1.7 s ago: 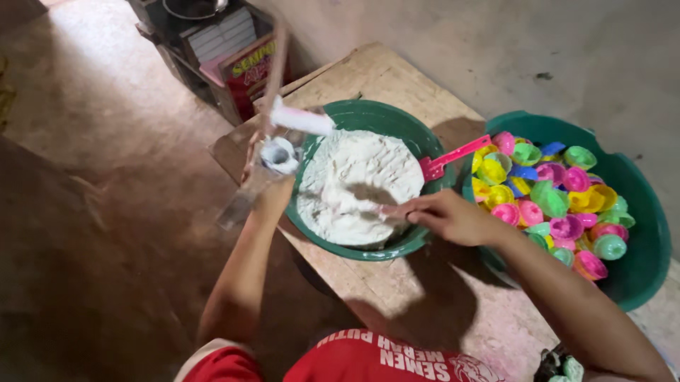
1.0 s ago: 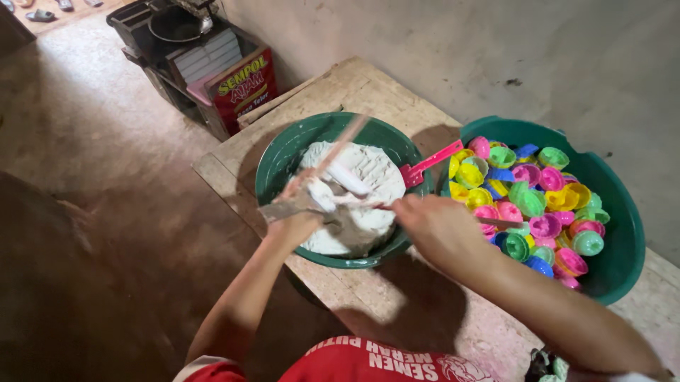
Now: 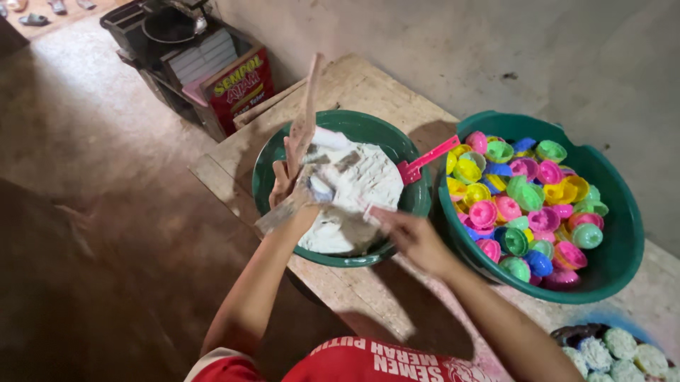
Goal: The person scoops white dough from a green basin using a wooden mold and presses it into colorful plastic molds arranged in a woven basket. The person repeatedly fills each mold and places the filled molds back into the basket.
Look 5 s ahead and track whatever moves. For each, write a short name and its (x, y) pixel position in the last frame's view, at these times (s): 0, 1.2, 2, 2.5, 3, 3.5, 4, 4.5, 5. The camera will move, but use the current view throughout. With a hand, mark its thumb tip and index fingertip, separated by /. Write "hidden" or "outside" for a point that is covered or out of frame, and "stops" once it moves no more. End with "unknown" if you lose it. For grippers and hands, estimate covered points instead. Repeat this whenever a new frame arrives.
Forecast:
wooden dough press: (305, 170) (251, 153) (452, 301) (634, 325) outside outside outside outside outside
wooden-handled metal spatula: (377, 218) (410, 208) (359, 180) (359, 180) hidden hidden hidden hidden hidden
left hand: (321, 181)/(305, 149) (273, 178)/(268, 165) (429, 315)/(441, 278) (628, 366)/(621, 355) outside outside outside outside outside
right hand: (378, 223)/(367, 205) (399, 215)/(389, 203) (509, 339)/(521, 300) outside/(654, 343) outside outside outside outside outside

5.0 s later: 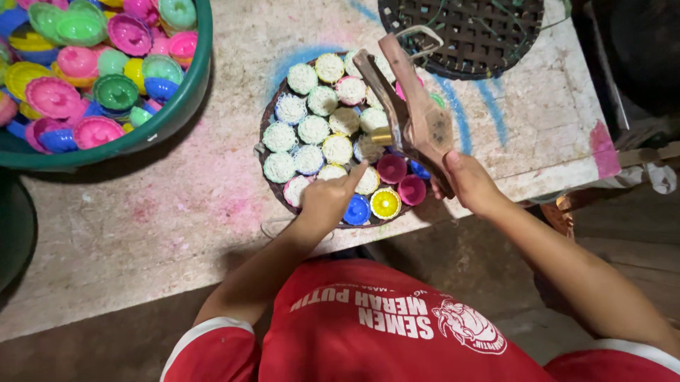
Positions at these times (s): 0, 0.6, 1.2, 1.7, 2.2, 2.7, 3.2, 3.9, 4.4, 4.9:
wooden dough press: (418, 125) (387, 175) (377, 172) (377, 168) (380, 167) (390, 161) (419, 139) (451, 138) (472, 146) (290, 338)
left hand: (354, 192)/(361, 166) (299, 117)/(323, 131) (301, 122)/(312, 132) (305, 118)/(316, 128) (316, 113)/(324, 123) (329, 138)/(347, 136) (347, 213)/(354, 195) (349, 215)/(346, 214) (343, 201)/(356, 187) (323, 324)/(334, 294)
right hand: (455, 152)/(434, 180) (427, 179)/(436, 218) (410, 183)/(416, 204) (411, 177)/(416, 192) (420, 176)/(430, 197) (429, 176)/(432, 199) (452, 163)/(444, 190) (477, 175)/(440, 186) (495, 190)/(455, 187) (355, 354)/(357, 303)

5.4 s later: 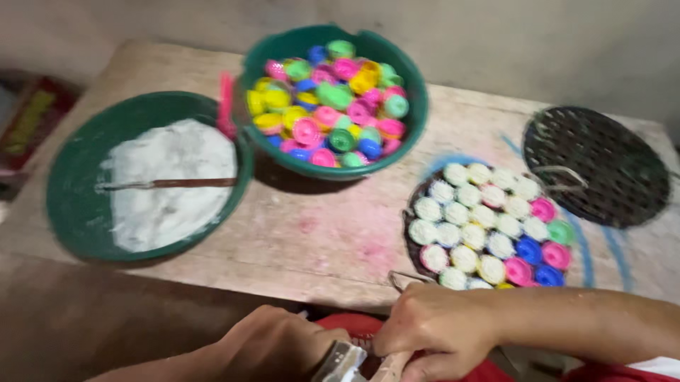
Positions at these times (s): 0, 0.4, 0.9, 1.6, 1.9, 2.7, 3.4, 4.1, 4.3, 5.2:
wooden dough press: (356, 364) (202, 319) (195, 272) (153, 278) (84, 259) outside outside (99, 244) (36, 232) (94, 215)
wooden-handled metal spatula: (172, 184) (172, 184) (172, 184) (172, 184) (172, 184) (124, 190) (154, 224) (176, 205) (155, 183) (212, 182)
left hand: (326, 360)/(325, 364) (154, 334)/(173, 317) (191, 311)/(202, 304) (150, 318)/(156, 316) (99, 293)/(108, 292) (26, 256)/outside (12, 242)/outside (105, 246)/(87, 224) (59, 226)/(33, 209) (92, 231)/(67, 200)
right hand: outside/(416, 353) (315, 294)/(317, 270) (187, 281)/(153, 289) (138, 265)/(79, 294) (124, 222)/(70, 217) (126, 192)/(120, 187) (141, 232)/(126, 232) (122, 239)/(108, 235) (122, 205)/(111, 192) (135, 218)/(139, 212)

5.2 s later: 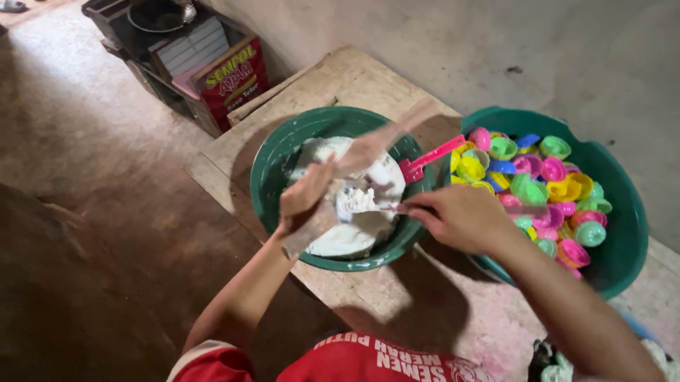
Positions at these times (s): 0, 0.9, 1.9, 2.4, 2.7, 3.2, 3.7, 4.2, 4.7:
wooden dough press: (345, 186) (325, 194) (280, 144) (484, 268) (555, 356) outside outside outside outside
wooden-handled metal spatula: (452, 210) (444, 223) (398, 250) (351, 181) (351, 181) (351, 181) hidden hidden hidden
round woven basket tray of molds: (563, 361) (563, 361) (563, 361) (563, 361) (563, 361) (563, 361) outside outside outside
left hand: (338, 198)/(333, 164) (329, 209)/(322, 185) (304, 171)/(301, 160) (451, 304)/(460, 267) (521, 367)/(539, 335) outside outside/(567, 359) outside/(573, 362) (554, 345)/(552, 304)
right hand: (409, 216)/(404, 210) (416, 233)/(412, 227) (387, 239)/(369, 213) (598, 270)/(619, 191) outside outside outside outside outside

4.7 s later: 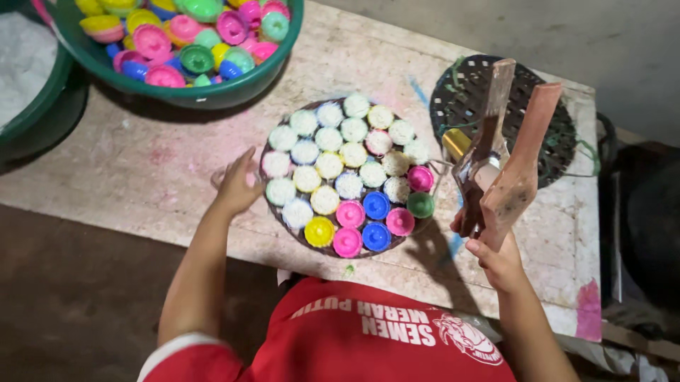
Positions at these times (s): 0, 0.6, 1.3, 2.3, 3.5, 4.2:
wooden dough press: (494, 175) (347, 237) (335, 212) (324, 208) (352, 165) (352, 187)
left hand: (267, 185)/(253, 149) (236, 197)/(283, 160) (261, 183)/(267, 178) (245, 175)/(257, 168) (305, 246)/(302, 225) (267, 152)/(293, 159)
right hand: (471, 246)/(466, 206) (395, 230)/(377, 261) (372, 209)/(396, 244) (361, 206)/(387, 240) (392, 185)/(385, 213) (388, 189)/(406, 218)

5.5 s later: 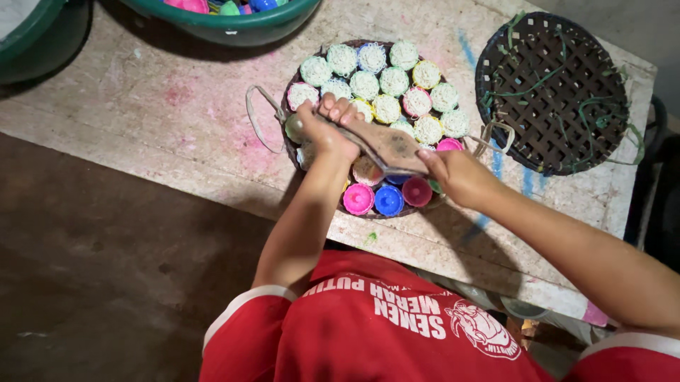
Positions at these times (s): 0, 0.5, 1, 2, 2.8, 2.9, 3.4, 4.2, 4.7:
wooden dough press: (382, 146) (384, 137) (404, 129) (411, 168) (261, 367) (223, 356) (236, 192) (210, 171) (170, 165)
left hand: (308, 95)/(326, 110) (313, 91)/(331, 104) (347, 140)/(356, 144) (390, 195)/(404, 136) (223, 325)/(237, 314) (209, 332)/(226, 319) (221, 244)/(238, 233) (181, 232)/(196, 213) (135, 226)/(154, 193)
right hand: (420, 152)/(437, 179) (423, 146)/(436, 170) (445, 150)/(448, 182) (451, 227)/(447, 210) outside outside (293, 165)/(280, 142) (243, 232)/(202, 268) (217, 203)/(157, 217)

